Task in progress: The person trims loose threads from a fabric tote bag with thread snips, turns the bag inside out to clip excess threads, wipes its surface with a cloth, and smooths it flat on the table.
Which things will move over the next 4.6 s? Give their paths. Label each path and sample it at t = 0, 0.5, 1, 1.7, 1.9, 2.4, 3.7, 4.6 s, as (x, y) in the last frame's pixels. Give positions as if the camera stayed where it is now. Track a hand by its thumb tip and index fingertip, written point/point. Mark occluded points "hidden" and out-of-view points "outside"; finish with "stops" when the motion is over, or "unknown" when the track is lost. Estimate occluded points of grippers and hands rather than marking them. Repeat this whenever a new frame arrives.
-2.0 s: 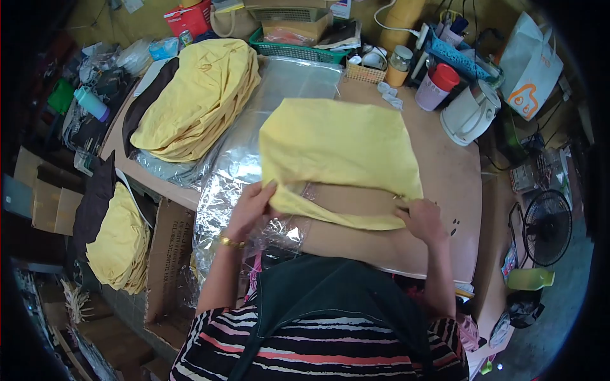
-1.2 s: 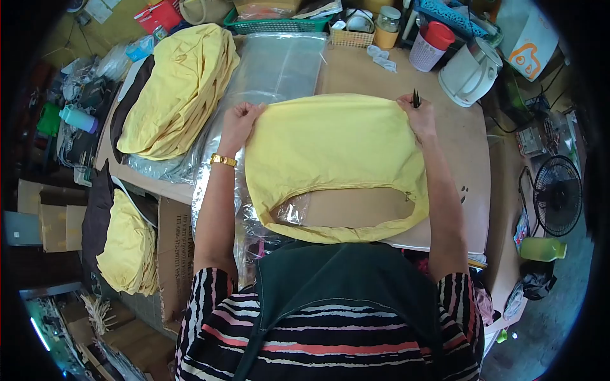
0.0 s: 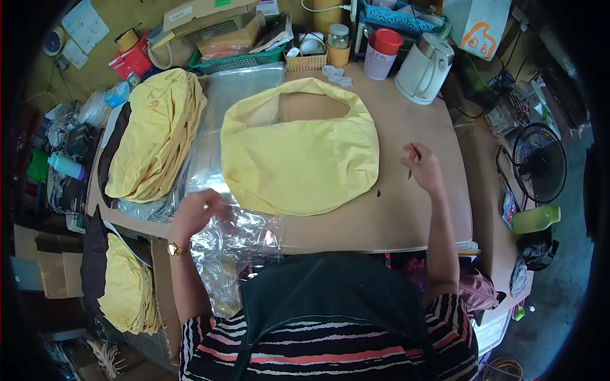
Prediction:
yellow fabric tote bag: (300, 158) (295, 160) (298, 160) (299, 157) (306, 159) (308, 169) (303, 173) (308, 175)
black thread snips: (416, 152) (398, 148) stops
left hand: (221, 208)/(220, 201) (236, 186)/(237, 177) (256, 174)/(253, 169) (254, 173)/(250, 171) (251, 183)/(250, 179) (214, 129)/(204, 134) (282, 215)/(287, 191) (216, 177)/(217, 185)
right hand: (401, 162)/(404, 157) (372, 177)/(368, 171) (367, 179)/(366, 173) (374, 179)/(375, 173) (390, 175)/(391, 173) (388, 197)/(388, 194) (304, 107)/(304, 101) (395, 152)/(396, 155)

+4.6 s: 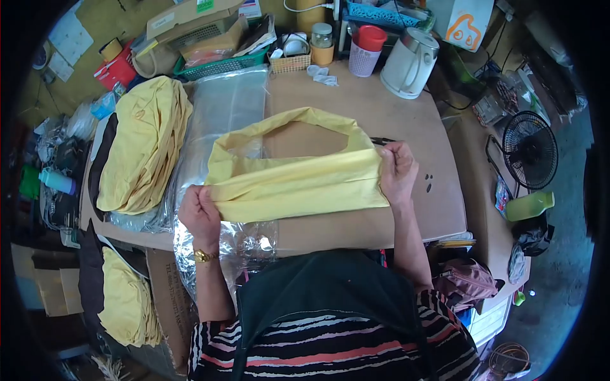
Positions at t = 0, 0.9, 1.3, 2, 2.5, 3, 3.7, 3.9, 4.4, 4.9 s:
yellow fabric tote bag: (297, 177) (290, 167) (287, 174) (288, 183) (286, 191) (294, 169) (297, 183) (304, 184) (280, 189) (291, 179)
left hand: (205, 185)/(207, 193) (247, 200)/(252, 211) (263, 214)/(261, 221) (263, 204)/(267, 201) (268, 212)/(266, 204) (273, 236)/(265, 241) (221, 192)/(224, 196) (206, 197)/(214, 203) (356, 186)/(347, 169) (356, 150)/(344, 153)
right hand: (383, 148)/(385, 151) (277, 170)/(286, 168) (261, 157)/(271, 153) (243, 150)/(249, 144) (244, 173)/(258, 165) (263, 128)/(271, 131) (357, 176)/(374, 179) (378, 139)/(391, 152) (387, 177)/(388, 182) (366, 209)/(368, 215)

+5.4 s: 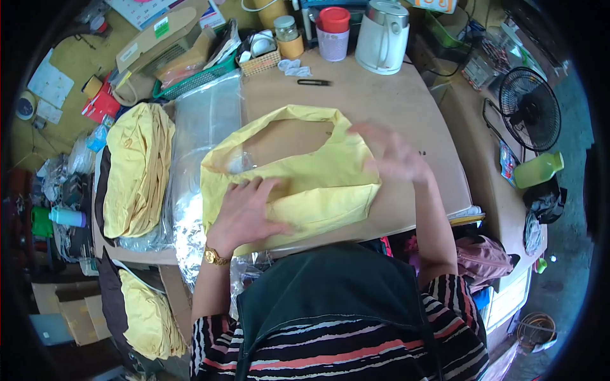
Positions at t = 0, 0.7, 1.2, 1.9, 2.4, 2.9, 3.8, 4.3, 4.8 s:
yellow fabric tote bag: (291, 186) (282, 181) (288, 174) (287, 180) (289, 174) (294, 165) (292, 170) (284, 181) (279, 175)
left hand: (288, 217)/(275, 185) (227, 215)/(201, 187) (236, 220)/(219, 199) (235, 227)/(181, 198) (243, 211)/(246, 209) (243, 207)/(244, 207) (313, 195)/(326, 184) (325, 179)/(312, 177) (331, 174)/(324, 161)
right hand: (360, 147)/(356, 131) (365, 175)/(362, 146) (371, 186)/(384, 168) (380, 186)/(399, 152) (375, 177)/(374, 171) (383, 173)/(382, 172) (376, 183)/(391, 171) (378, 200)/(378, 187) (353, 206)/(345, 198)

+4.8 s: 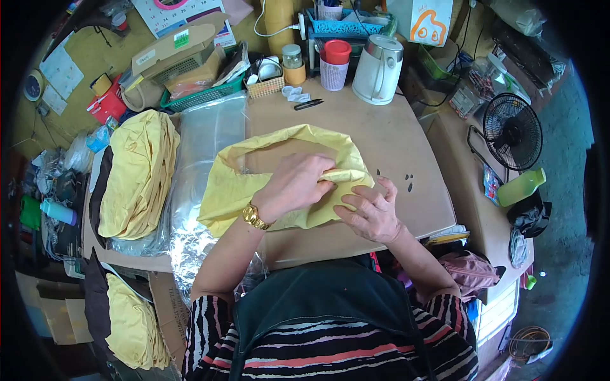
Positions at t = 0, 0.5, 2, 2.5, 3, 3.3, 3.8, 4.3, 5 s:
yellow fabric tote bag: (284, 187) (289, 205) (304, 177) (288, 150) (297, 191) (295, 191) (292, 184) (290, 190) (300, 187)
left hand: (330, 187)/(325, 177) (305, 207)/(305, 196) (188, 176)/(193, 178) (200, 212)/(197, 210) (248, 239)/(247, 239) (250, 243)/(254, 239) (291, 214)/(270, 185) (324, 164)/(312, 145) (355, 188)/(355, 162)
right hand: (348, 217)/(342, 209) (360, 197)/(362, 194) (433, 111)/(426, 116) (402, 164)/(403, 165) (373, 207)/(373, 206) (377, 199)/(373, 196) (313, 196)/(314, 167) (357, 194)/(369, 185) (364, 209)/(370, 197)

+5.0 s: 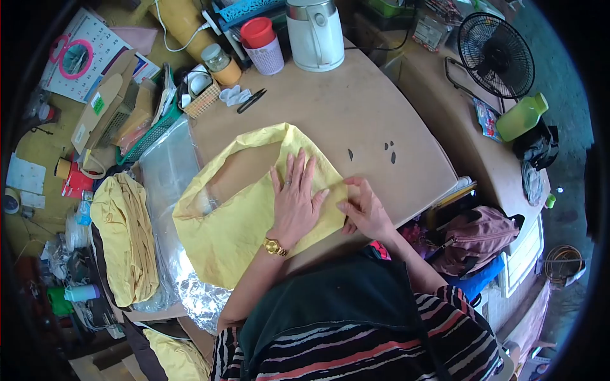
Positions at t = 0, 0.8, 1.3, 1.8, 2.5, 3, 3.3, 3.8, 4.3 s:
yellow fabric tote bag: (262, 210) (260, 213) (268, 217) (266, 215) (268, 211) (274, 218) (274, 214) stops
left hand: (323, 189)/(313, 159) (321, 190)/(316, 162) (332, 199)/(327, 168) (312, 171)/(310, 145) (261, 233)/(243, 211) (298, 173)/(293, 166) (250, 151)/(253, 156) (295, 209)/(296, 198) (291, 175)/(289, 179)
right hand: (342, 207)/(346, 189) (344, 195)/(341, 192) (303, 230)/(303, 195) (307, 233)/(317, 186) (295, 229)/(280, 199) (294, 239)/(281, 209) (293, 240)/(280, 210) (334, 174)/(330, 155) (341, 179)/(338, 172)

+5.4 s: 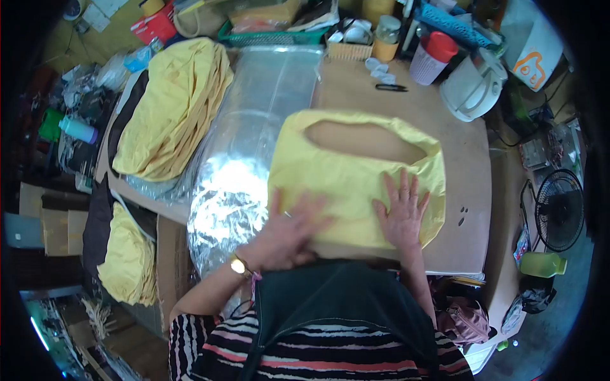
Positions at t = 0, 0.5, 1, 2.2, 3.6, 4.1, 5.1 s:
left hand: (305, 243)/(327, 209) (284, 211)/(290, 193) (250, 199)/(248, 187) (331, 225)/(339, 191) (289, 133)/(309, 129) (301, 140)/(321, 153) (384, 135)/(393, 164)
right hand: (374, 204)/(386, 176) (382, 202)/(392, 174) (382, 205)/(391, 176) (380, 206)/(391, 177) (345, 128)/(349, 123) (295, 123)/(307, 125) (387, 129)/(388, 137)

